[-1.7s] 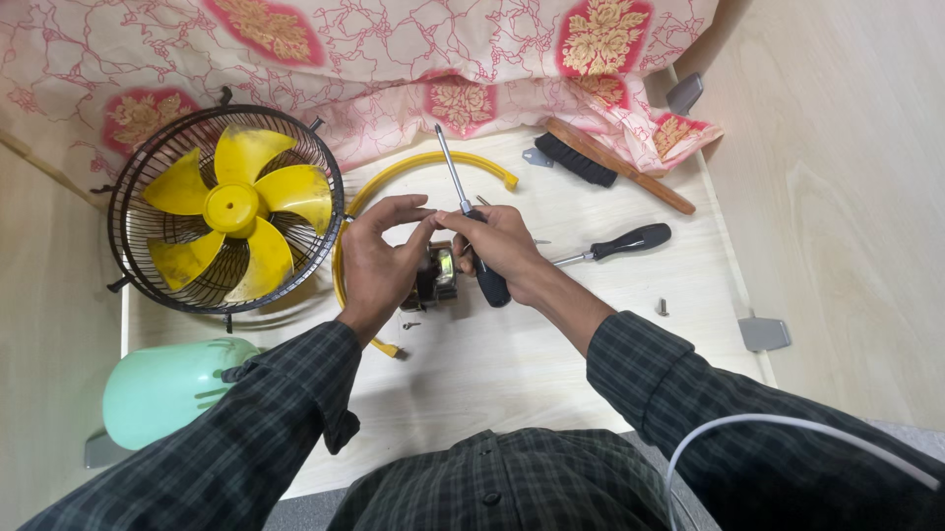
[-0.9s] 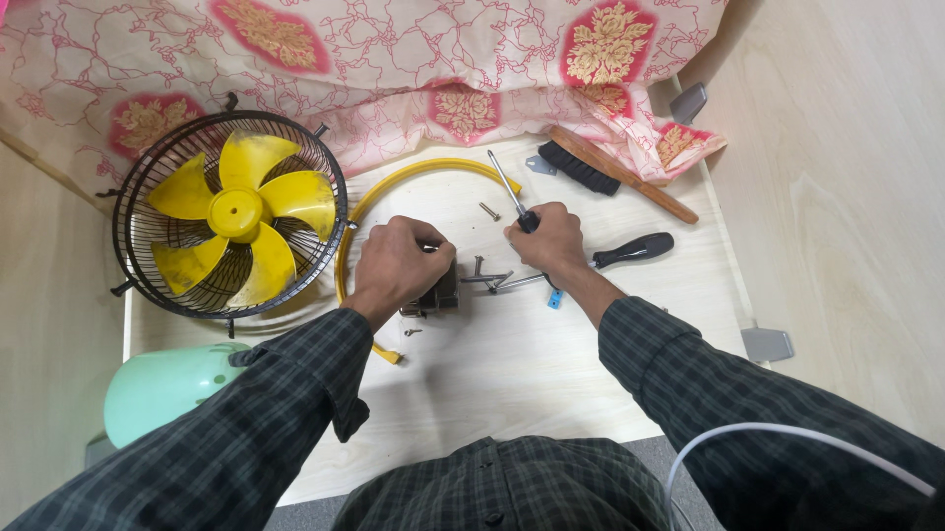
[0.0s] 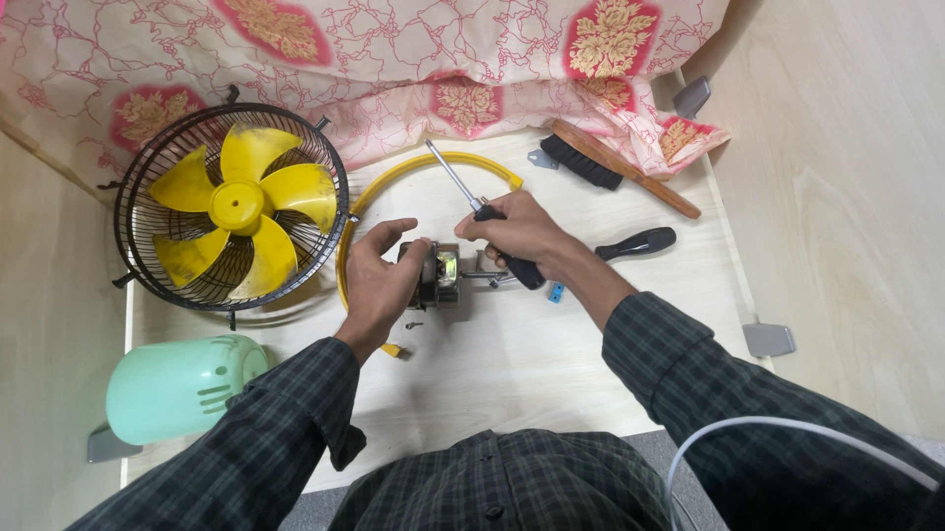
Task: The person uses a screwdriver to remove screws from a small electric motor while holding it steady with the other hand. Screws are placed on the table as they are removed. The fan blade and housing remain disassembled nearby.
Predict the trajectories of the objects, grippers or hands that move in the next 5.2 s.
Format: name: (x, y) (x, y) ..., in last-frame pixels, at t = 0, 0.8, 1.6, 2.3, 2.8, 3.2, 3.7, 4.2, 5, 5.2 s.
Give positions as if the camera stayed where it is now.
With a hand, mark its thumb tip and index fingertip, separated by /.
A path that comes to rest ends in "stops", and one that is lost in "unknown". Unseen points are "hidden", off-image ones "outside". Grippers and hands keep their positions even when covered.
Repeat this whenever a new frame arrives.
black-handled Phillips screwdriver: (484, 212) (461, 227) (504, 219) (525, 216) (502, 231) (496, 223) (496, 237) (517, 237) stops
small metal electric motor: (434, 274) (433, 279) (433, 276) (432, 278) (429, 259) (428, 244) (427, 267) stops
thin silver screw: hidden (427, 246) (462, 239) (492, 236) hidden hidden hidden hidden hidden hidden
left hand: (425, 242)/(414, 222) (424, 255)/(417, 246) (423, 257)/(407, 237) (449, 344)/(439, 244) (434, 302)/(424, 222) (439, 257)/(417, 211) (426, 241)/(407, 232) (448, 277)/(420, 229) (450, 282)/(426, 230) (422, 247)/(404, 223)
right hand: (461, 231)/(465, 236) (443, 249)/(444, 251) (475, 235)/(479, 240) (496, 225)/(505, 234) (470, 255)/(474, 252) (474, 244)/(472, 237) (481, 264)/(475, 251) (521, 254)/(501, 245) (524, 257)/(501, 239) (531, 256)/(497, 238)

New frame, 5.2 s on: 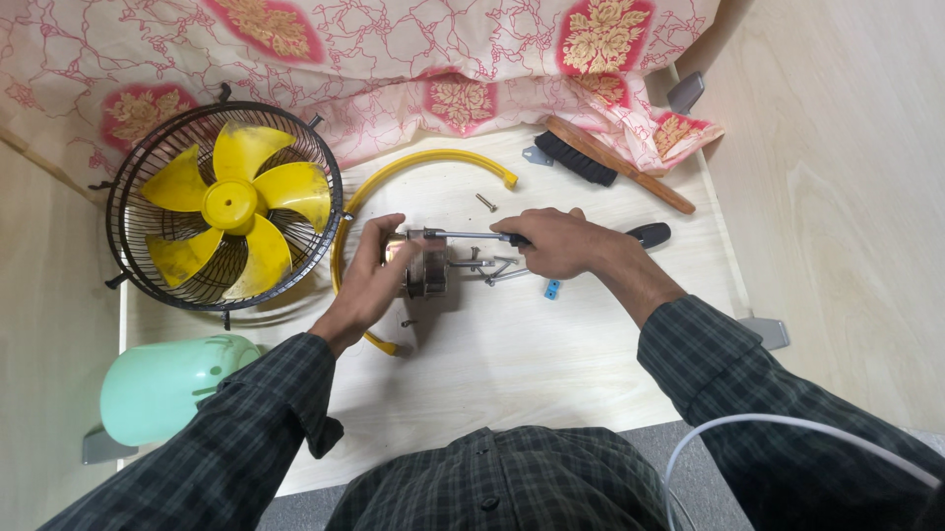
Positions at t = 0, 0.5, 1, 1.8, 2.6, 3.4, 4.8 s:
black-handled Phillips screwdriver: (514, 237) (510, 234) (516, 235) (441, 211) (449, 223) (454, 229) (449, 236)
left hand: (419, 243)/(401, 220) (395, 232)/(400, 241) (402, 231)/(406, 237) (401, 233)/(407, 238) (400, 236)/(396, 232) (401, 241)/(398, 240) (401, 242)/(391, 251)
right hand: (529, 252)/(495, 234) (522, 251)/(500, 227) (527, 252)/(493, 232) (419, 231)/(432, 235) (424, 232)/(439, 236) (422, 238)/(431, 243) (420, 240)/(427, 242)

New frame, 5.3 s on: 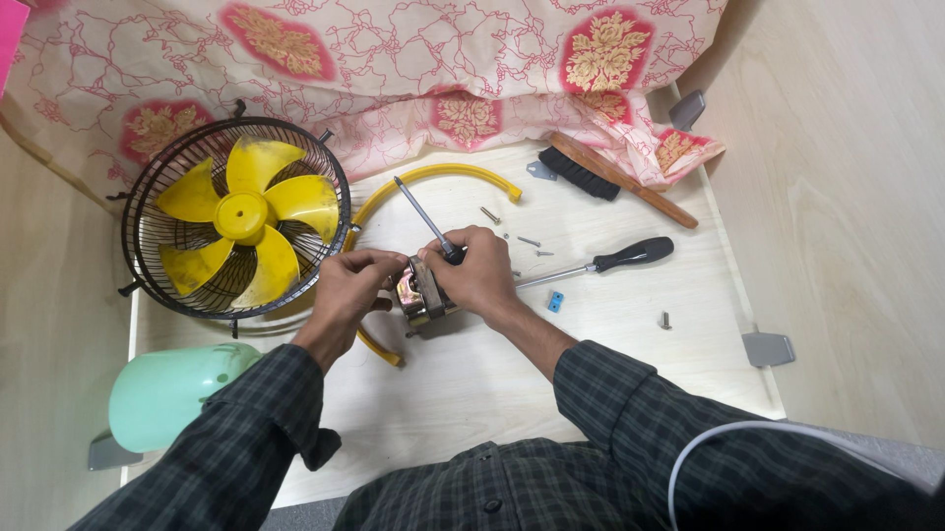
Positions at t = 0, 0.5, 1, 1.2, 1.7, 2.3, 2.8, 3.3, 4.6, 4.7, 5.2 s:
black-handled Phillips screwdriver: (450, 251) (453, 240) (447, 240) (449, 241) (447, 243) (441, 258) (445, 257) (516, 240) stops
right hand: (423, 253)/(430, 254) (429, 256)/(426, 254) (426, 255)/(422, 257) (425, 254)/(422, 256) (424, 256)/(422, 255) (421, 257)/(420, 256) (422, 256)/(421, 256) (513, 265)/(486, 244) (533, 264)/(486, 238) (532, 261)/(502, 235) (529, 256)/(501, 245)

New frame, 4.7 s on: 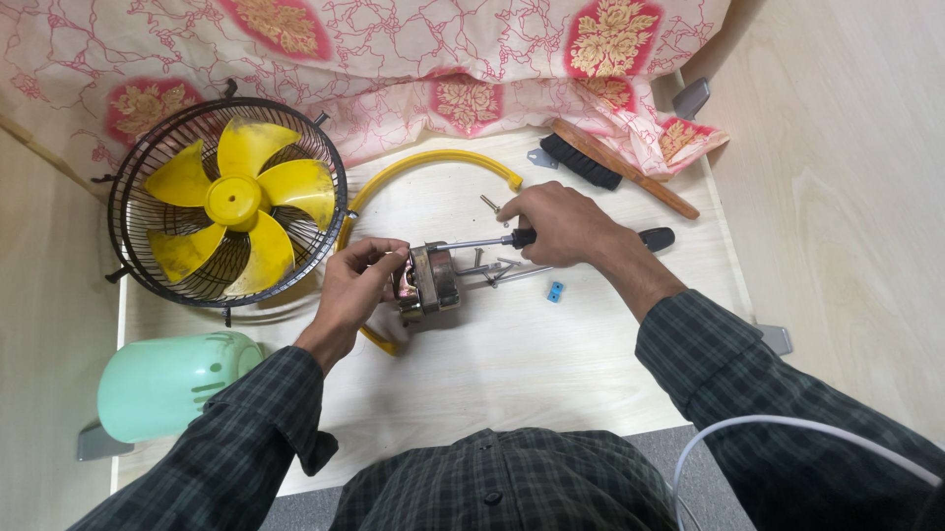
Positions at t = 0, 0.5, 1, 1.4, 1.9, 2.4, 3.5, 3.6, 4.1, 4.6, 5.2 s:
black-handled Phillips screwdriver: (517, 237) (518, 231) (516, 239) (519, 233) (537, 221) (445, 238) (463, 245) (462, 244) (466, 243) (494, 231) (517, 248)
right hand: (535, 251)/(504, 224) (532, 246)/(503, 235) (512, 262)/(505, 243) (541, 244)/(511, 226) (525, 247)/(535, 236) (418, 257)/(434, 250) (428, 255)/(440, 251) (429, 255)/(439, 251) (429, 256)/(437, 253) (490, 256)/(478, 243) (530, 265)/(502, 247)

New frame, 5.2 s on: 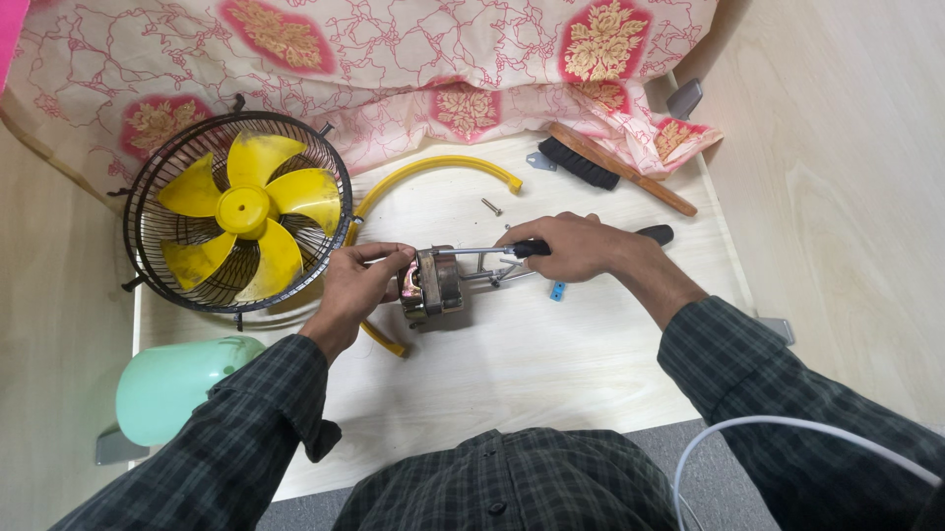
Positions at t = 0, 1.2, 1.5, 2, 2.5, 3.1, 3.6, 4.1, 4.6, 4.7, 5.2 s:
black-handled Phillips screwdriver: (518, 249) (519, 238) (521, 237) (520, 243) (520, 230) (521, 231) (522, 240) (522, 239) (520, 236) (519, 236) (534, 225)
right hand: (531, 266)/(503, 249) (535, 255)/(503, 241) (538, 252)/(505, 240) (540, 259)/(504, 241) (542, 240)/(522, 222) (535, 247)/(513, 229) (526, 261)/(519, 241) (534, 254)/(531, 232) (537, 247)/(526, 227) (531, 249)/(528, 228) (532, 246)/(536, 235)

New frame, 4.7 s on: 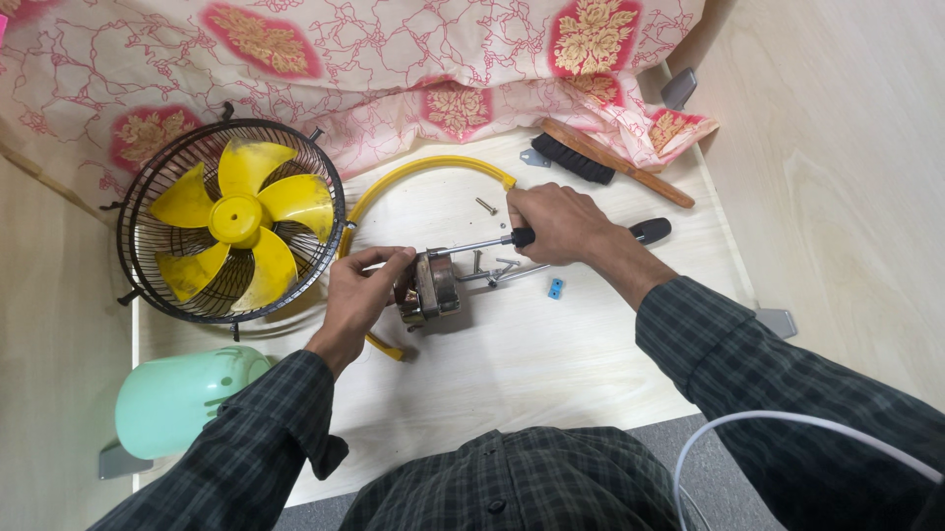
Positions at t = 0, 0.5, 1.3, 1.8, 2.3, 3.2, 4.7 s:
black-handled Phillips screwdriver: (517, 237) (532, 226) (459, 247) (458, 246) (456, 244) (456, 244) (478, 232)
right hand: (530, 251)/(526, 230) (530, 247)/(534, 236) (426, 267)/(436, 268) (424, 266)/(434, 268) (426, 266)/(435, 266) (424, 267)/(436, 266) (478, 265)/(453, 237)

